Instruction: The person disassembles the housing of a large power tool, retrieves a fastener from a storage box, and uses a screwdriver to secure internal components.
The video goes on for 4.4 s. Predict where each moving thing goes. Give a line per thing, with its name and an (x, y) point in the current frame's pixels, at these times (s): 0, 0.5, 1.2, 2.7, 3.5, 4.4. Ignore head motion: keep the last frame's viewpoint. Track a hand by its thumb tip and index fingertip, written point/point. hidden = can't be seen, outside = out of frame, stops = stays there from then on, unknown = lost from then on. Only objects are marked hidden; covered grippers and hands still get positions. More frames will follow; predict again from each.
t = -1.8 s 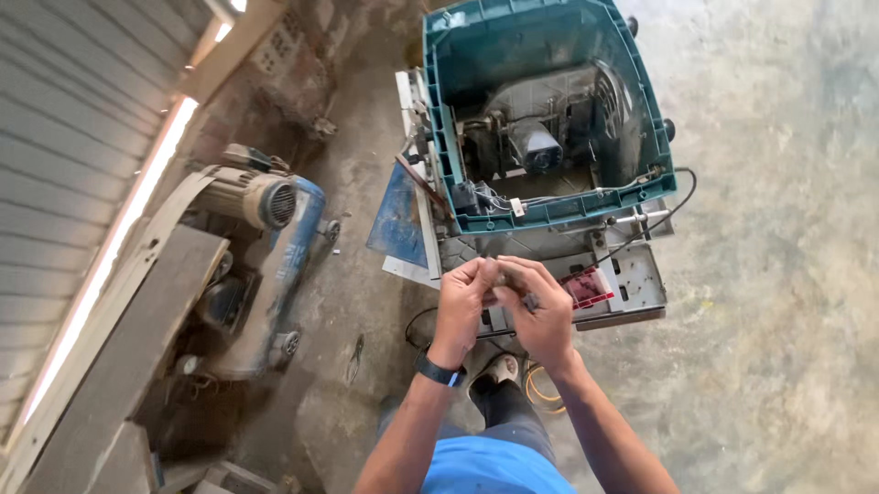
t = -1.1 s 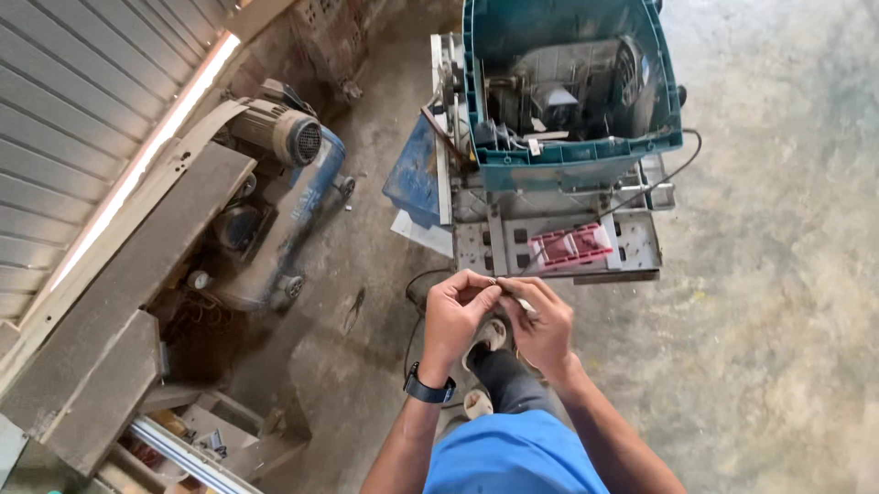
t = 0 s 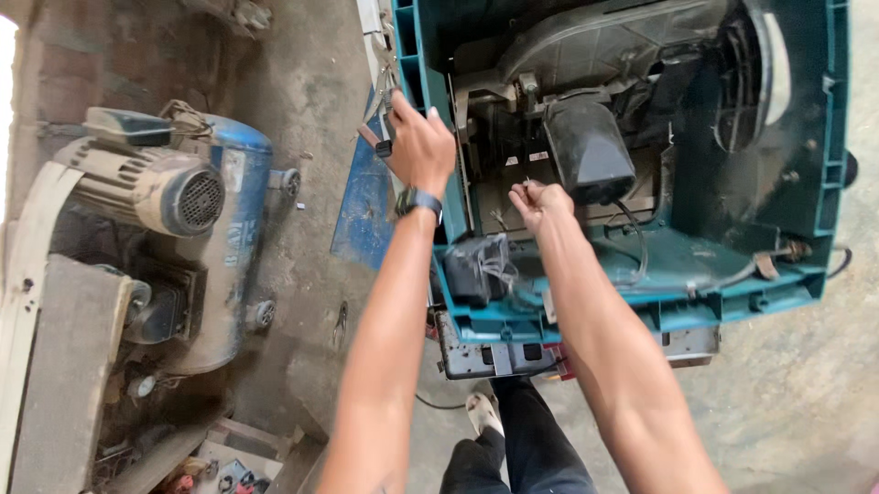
left hand: (429, 109)/(398, 94) (427, 119)/(398, 108) (425, 122)/(396, 113) (428, 130)/(395, 118) stops
right hand: (525, 190)/(527, 178) (526, 186)/(527, 183) (526, 187)/(524, 188) (522, 184)/(520, 192) (524, 196)/(519, 196) (525, 185)/(515, 183)

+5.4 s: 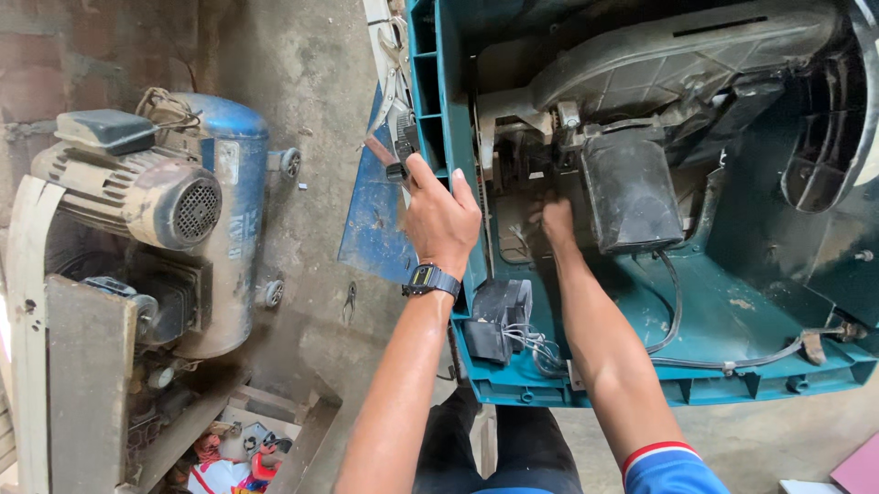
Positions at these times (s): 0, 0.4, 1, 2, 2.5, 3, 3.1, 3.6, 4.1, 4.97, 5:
small metal bolt with nut: hidden hidden hidden outside outside (338, 455) (346, 440) (349, 410) (318, 442) (336, 399) (337, 396)
red corded electric drill: hidden hidden hidden hidden hidden (435, 342) (435, 342) (459, 303) (469, 309) (475, 406) (480, 409)
left hand: (456, 180)/(420, 164) (456, 180)/(423, 165) (460, 178)/(423, 160) outside outside (332, 459)/(342, 452) (340, 445)/(350, 437) (343, 417)/(348, 408) (317, 447)/(322, 439) (334, 404)/(341, 392) (337, 402)/(343, 389)
right hand: (543, 206)/(532, 206) (545, 194)/(538, 193) (532, 208)/(533, 208) outside outside (446, 393)/(445, 395) (448, 368)/(444, 374) (449, 308)/(439, 305) (472, 320)/(462, 321) (479, 438)/(491, 415) (483, 444)/(497, 418)

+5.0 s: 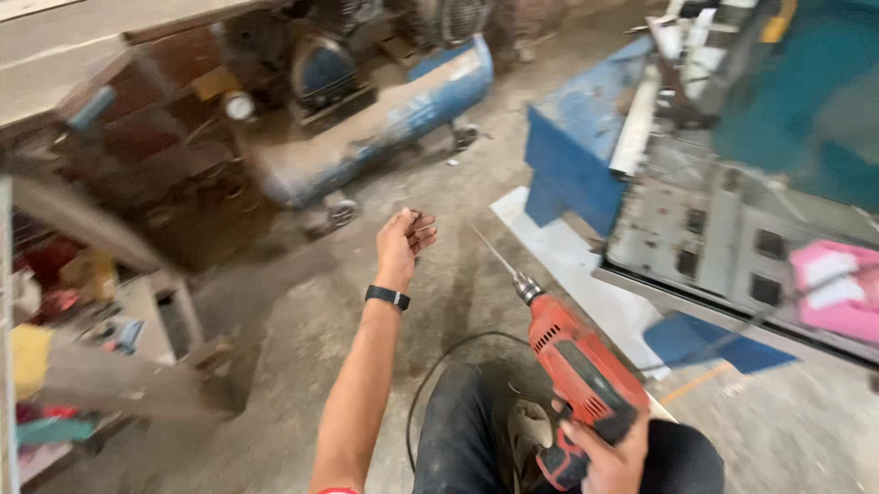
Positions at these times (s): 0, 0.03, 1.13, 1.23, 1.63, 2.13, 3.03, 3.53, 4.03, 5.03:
small metal bolt with nut: (415, 215) (422, 211) (419, 132) (423, 130) (437, 118) (430, 113) (439, 99) (439, 100) (458, 113) (458, 105)
red corded electric drill: (580, 373) (593, 373) (590, 299) (587, 299) (591, 305) (580, 296) (581, 301) (580, 302) (580, 300) (569, 307)
left hand: (409, 216)/(423, 218) (416, 214)/(430, 216) (407, 137)/(430, 135) (414, 133)/(435, 133) (432, 120)/(452, 126) (422, 120)/(451, 116) (433, 106)/(452, 111) (434, 107)/(453, 112) (453, 110)/(469, 112) (449, 92)/(459, 103)
right hand: (568, 428)/(617, 384) (577, 437)/(631, 386) (607, 362)/(582, 309) (605, 367)/(575, 313) (598, 365)/(586, 318) (595, 361)/(570, 305) (597, 374)/(570, 302) (592, 370)/(566, 310) (586, 370)/(562, 305) (585, 376)/(549, 311)

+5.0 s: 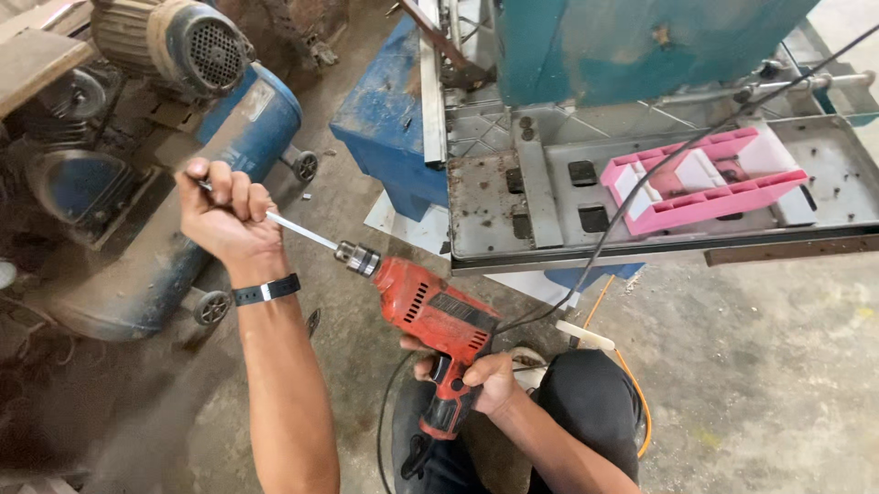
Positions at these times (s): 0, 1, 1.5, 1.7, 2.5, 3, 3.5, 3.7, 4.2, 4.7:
small metal bolt with nut: (203, 184) (207, 180) (212, 176) (209, 177) (181, 165) (200, 172) (192, 180) (182, 198) (205, 188) (210, 179)
red corded electric drill: (438, 317) (446, 306) (450, 306) (453, 303) (450, 306) (459, 298) (475, 301) (477, 300) (501, 286) (482, 301)
left hand: (183, 176)/(203, 181) (190, 183)/(225, 182) (197, 177)/(226, 178) (192, 177)/(224, 183) (175, 170)/(212, 178) (183, 173)/(218, 156) (185, 172)/(233, 190) (170, 174)/(193, 213) (208, 186)/(225, 198) (202, 180)/(222, 170)
right hand: (472, 387)/(420, 334) (481, 372)/(437, 311) (483, 376)/(439, 324) (492, 370)/(445, 331) (496, 362)/(443, 322) (501, 357)/(453, 317) (514, 363)/(469, 306) (520, 366)/(469, 312) (523, 290)/(477, 319) (514, 363)/(468, 320)

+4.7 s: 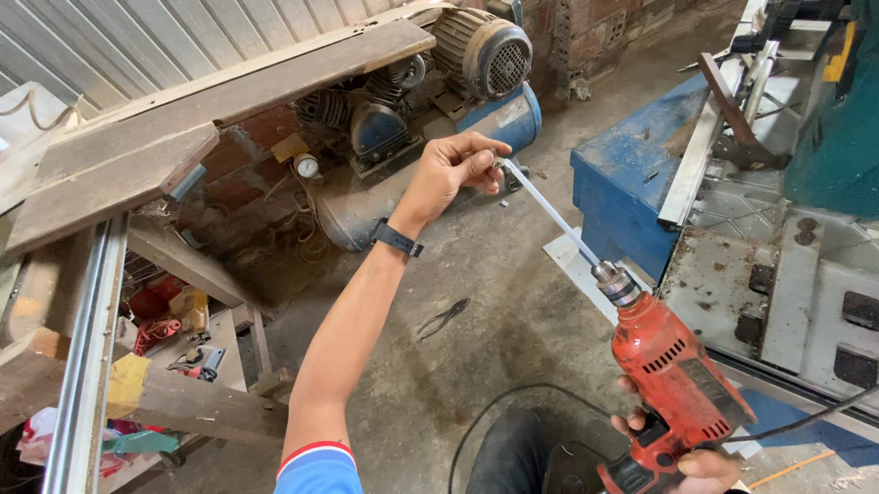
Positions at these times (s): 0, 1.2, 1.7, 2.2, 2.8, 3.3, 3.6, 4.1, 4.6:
small metal bolt with nut: (497, 162) (494, 166) (498, 161) (501, 159) (500, 157) (502, 155) (469, 197) (463, 228) (534, 232)
red corded electric drill: (674, 376) (662, 373) (666, 372) (666, 376) (667, 379) (672, 380) (684, 366) (825, 338) (827, 304)
left hand: (493, 161)/(507, 159) (501, 161)/(479, 174) (502, 156)/(477, 169) (504, 153)/(479, 167) (500, 152)/(491, 165) (497, 156)/(495, 162) (458, 187)/(455, 195) (459, 233)/(458, 232) (531, 241)/(536, 228)
right hand: (686, 456)/(645, 386) (693, 453)/(649, 382) (693, 460)/(643, 384) (693, 464)/(630, 395) (688, 469)/(629, 395) (687, 473)/(629, 397) (682, 462)/(655, 373) (841, 416)/(810, 337) (843, 374)/(822, 314)

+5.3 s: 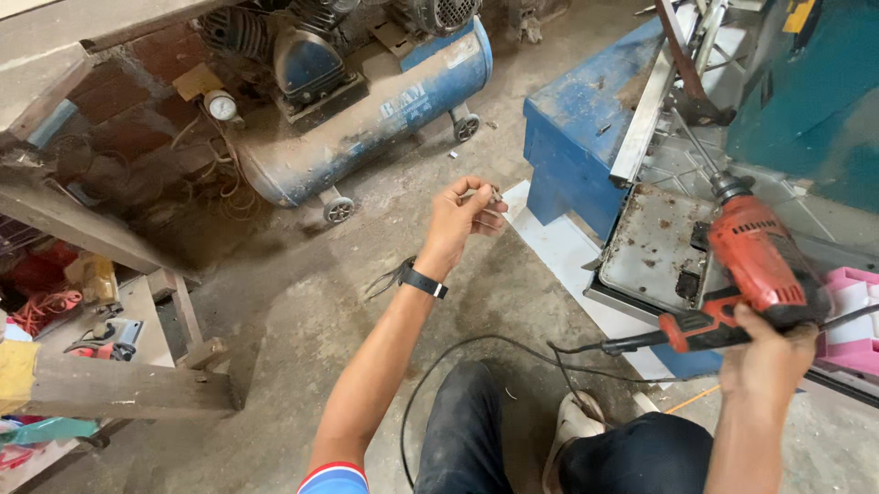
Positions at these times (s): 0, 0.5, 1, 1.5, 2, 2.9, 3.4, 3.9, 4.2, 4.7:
small metal bolt with nut: (494, 196) (550, 135) outside outside hidden hidden hidden hidden outside hidden
red corded electric drill: (760, 261) (810, 195) hidden hidden hidden hidden hidden hidden hidden hidden
left hand: (490, 193)/(495, 201) (550, 132)/(549, 139) outside outside unknown
right hand: (736, 317)/(786, 299) (713, 263)/(799, 222) outside outside outside unknown

